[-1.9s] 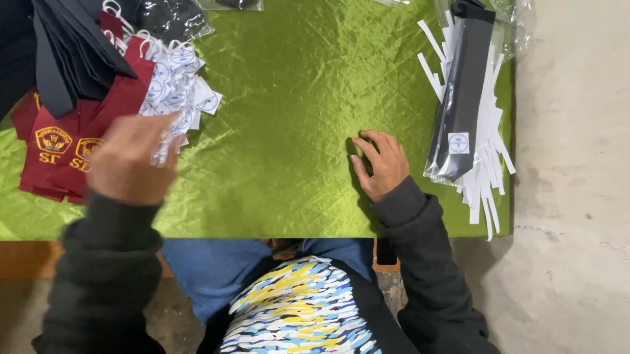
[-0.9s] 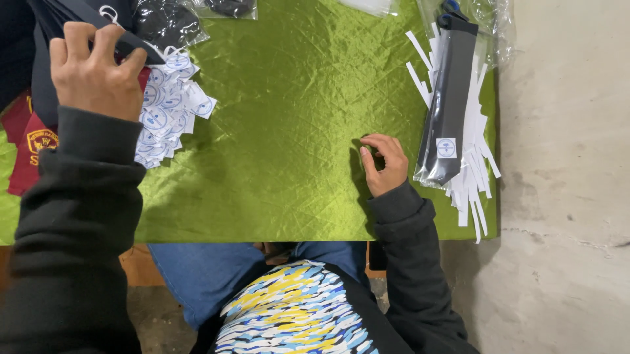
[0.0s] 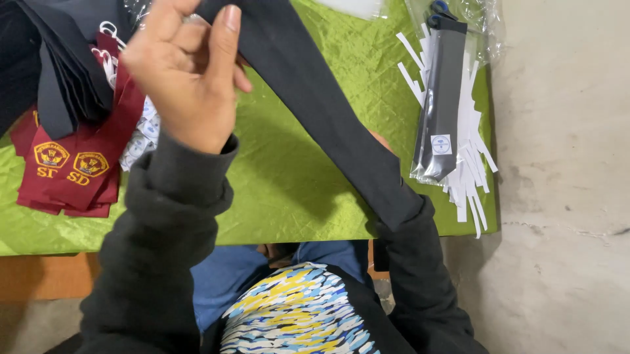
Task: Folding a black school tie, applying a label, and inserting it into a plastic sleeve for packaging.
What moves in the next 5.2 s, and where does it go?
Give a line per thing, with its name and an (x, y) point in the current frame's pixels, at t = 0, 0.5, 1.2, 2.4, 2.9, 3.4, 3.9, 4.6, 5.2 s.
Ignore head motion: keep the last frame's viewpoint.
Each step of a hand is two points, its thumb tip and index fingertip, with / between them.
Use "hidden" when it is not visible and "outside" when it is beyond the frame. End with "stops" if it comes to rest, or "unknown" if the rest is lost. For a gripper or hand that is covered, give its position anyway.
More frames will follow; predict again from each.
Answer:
black school tie: (310, 98) (297, 106) (304, 99) (231, 95) (180, 117) (190, 124) (378, 93) (357, 102) (349, 107)
left hand: (231, 9)/outside (218, 88)/(211, 82) (240, 105)/(236, 77) (143, 95)/(142, 81) outside (8, 160)/outside (219, 176)/(209, 159) (204, 180)/(199, 160) (210, 177)/(200, 157)
right hand: (364, 155)/(358, 135) (350, 126)/(357, 100) (372, 85)/(379, 82) (307, 115)/(306, 98) (326, 107)/(342, 83) (374, 95)/(379, 91) (543, 3)/outside (293, 147)/(295, 107) (248, 210)/(237, 166)

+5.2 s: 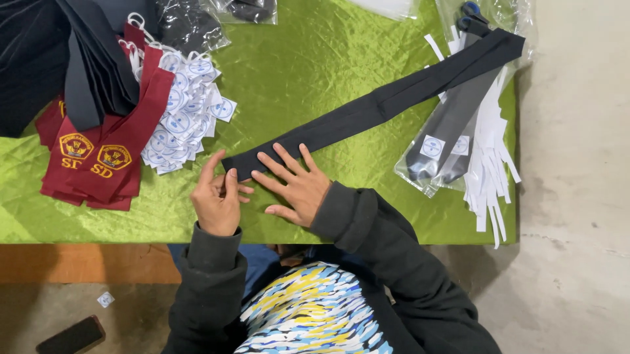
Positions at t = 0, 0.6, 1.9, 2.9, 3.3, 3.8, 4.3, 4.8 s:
black school tie: (374, 108) (379, 107) (379, 107) (371, 109) (372, 111) (369, 103) (366, 102) (358, 107)
labelled tie in plastic sleeve: (456, 106) (467, 112) (469, 107) (465, 110) (469, 112) stops
labelled tie in plastic sleeve: (468, 123) hidden (492, 112) (484, 113) (487, 122) stops
left hand: (230, 173)/(221, 152) (231, 174)/(227, 156) (230, 174)/(227, 157) (227, 174)/(219, 156) (259, 171)/(234, 153) (243, 170)/(232, 159) (250, 172)/(233, 156) (238, 173)/(234, 170)
right hand: (267, 208)/(258, 163) (413, 161)/(422, 157) (441, 172)/(487, 151) (443, 173)/(456, 156) (392, 154)/(399, 138) (379, 114)/(385, 98) (372, 115)/(379, 95) (359, 121)/(361, 106)

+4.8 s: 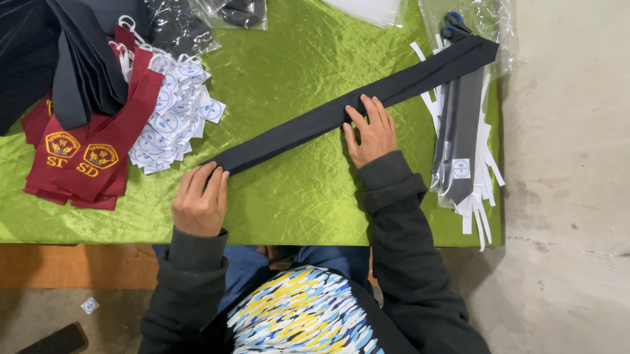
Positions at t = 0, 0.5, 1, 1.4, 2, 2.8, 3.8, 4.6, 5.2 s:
black school tie: (345, 109) (336, 110) (330, 115) (327, 115) (327, 115) (327, 115) (322, 119) (318, 116) (344, 112)
left hand: (225, 172)/(221, 169) (182, 185)/(180, 169) (191, 206)/(197, 182) (208, 198)/(232, 165) (231, 203)/(223, 175) (229, 202)/(225, 181) (194, 186)/(162, 174) (204, 186)/(184, 163) (283, 181)/(286, 153)
right hand: (346, 124)/(348, 109) (346, 126)/(350, 110) (326, 140)/(323, 118) (326, 139)/(326, 114) (329, 135)/(335, 105) (398, 81)/(407, 69) (309, 139)/(311, 107) (255, 176)/(261, 139) (289, 169)/(284, 162)

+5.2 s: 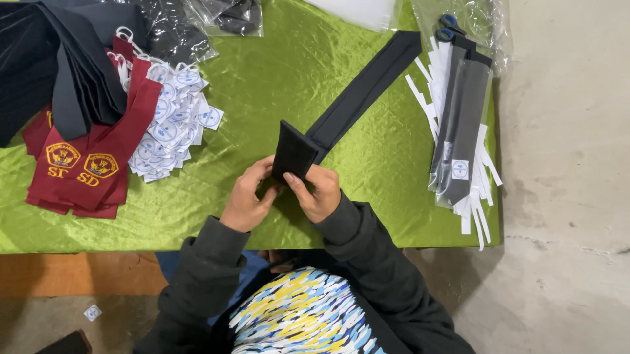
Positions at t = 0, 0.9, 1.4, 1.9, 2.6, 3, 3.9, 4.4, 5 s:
black school tie: (340, 116) (334, 114) (334, 112) (337, 105) (333, 106) (336, 104) (334, 106) (332, 110) (324, 125)
left hand: (281, 186)/(284, 157) (288, 189)/(285, 160) (289, 199)/(293, 186) (291, 203)/(297, 176) (294, 204)/(300, 182) (294, 203)/(301, 182) (291, 203)/(297, 186) (275, 196)/(287, 190) (270, 209)/(283, 202)
right hand: (286, 173)/(281, 167) (319, 143)/(350, 119) (321, 138)/(340, 124) (281, 194)/(270, 169) (320, 135)/(322, 100) (339, 111)/(345, 89) (319, 127)/(316, 113) (301, 157)/(301, 125) (299, 196)/(288, 160)

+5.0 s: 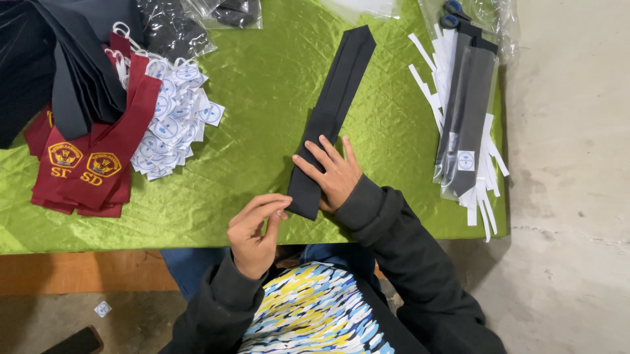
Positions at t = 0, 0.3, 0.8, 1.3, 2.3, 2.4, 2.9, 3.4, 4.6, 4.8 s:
black school tie: (329, 120) (324, 136) (334, 136) (322, 138) (313, 149) (313, 155) (289, 157) (285, 153) (301, 141) (302, 141)
left hand: (276, 208)/(289, 201) (272, 197)/(281, 163) (317, 196)/(313, 176) (310, 196)/(308, 162) (273, 163)/(276, 143) (280, 203)/(277, 193) (241, 222)/(212, 185) (224, 194)/(217, 172) (258, 206)/(237, 178) (263, 203)/(232, 172)
right hand: (304, 193)/(292, 157) (306, 203)/(303, 186) (330, 144)/(341, 140) (323, 118)/(332, 100) (325, 233)/(324, 229) (319, 238)/(313, 235) (331, 137)/(332, 120) (356, 82)/(368, 66) (312, 126)/(317, 122) (300, 140)/(307, 126)

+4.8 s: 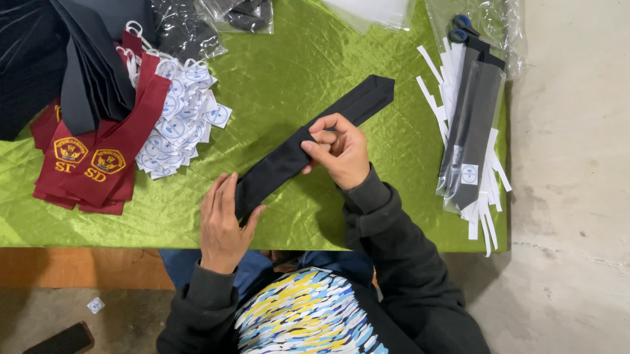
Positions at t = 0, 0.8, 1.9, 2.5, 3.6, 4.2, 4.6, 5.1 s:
black school tie: (305, 146) (230, 197) (291, 157) (298, 149) (300, 154) (297, 154) (301, 153) (273, 163)
left hand: (263, 206)/(234, 173) (119, 252)/(120, 234) (232, 256)/(211, 183) (231, 212)/(242, 197) (241, 236)/(234, 213) (240, 236)/(234, 216) (249, 246)/(262, 228) (201, 240)/(201, 228)
right hand: (304, 144)/(311, 131) (220, 258)/(211, 212) (234, 206)/(229, 189) (316, 159)/(349, 125) (278, 207)/(280, 166) (271, 239)/(263, 185) (274, 221)/(269, 180) (301, 142)/(299, 127)

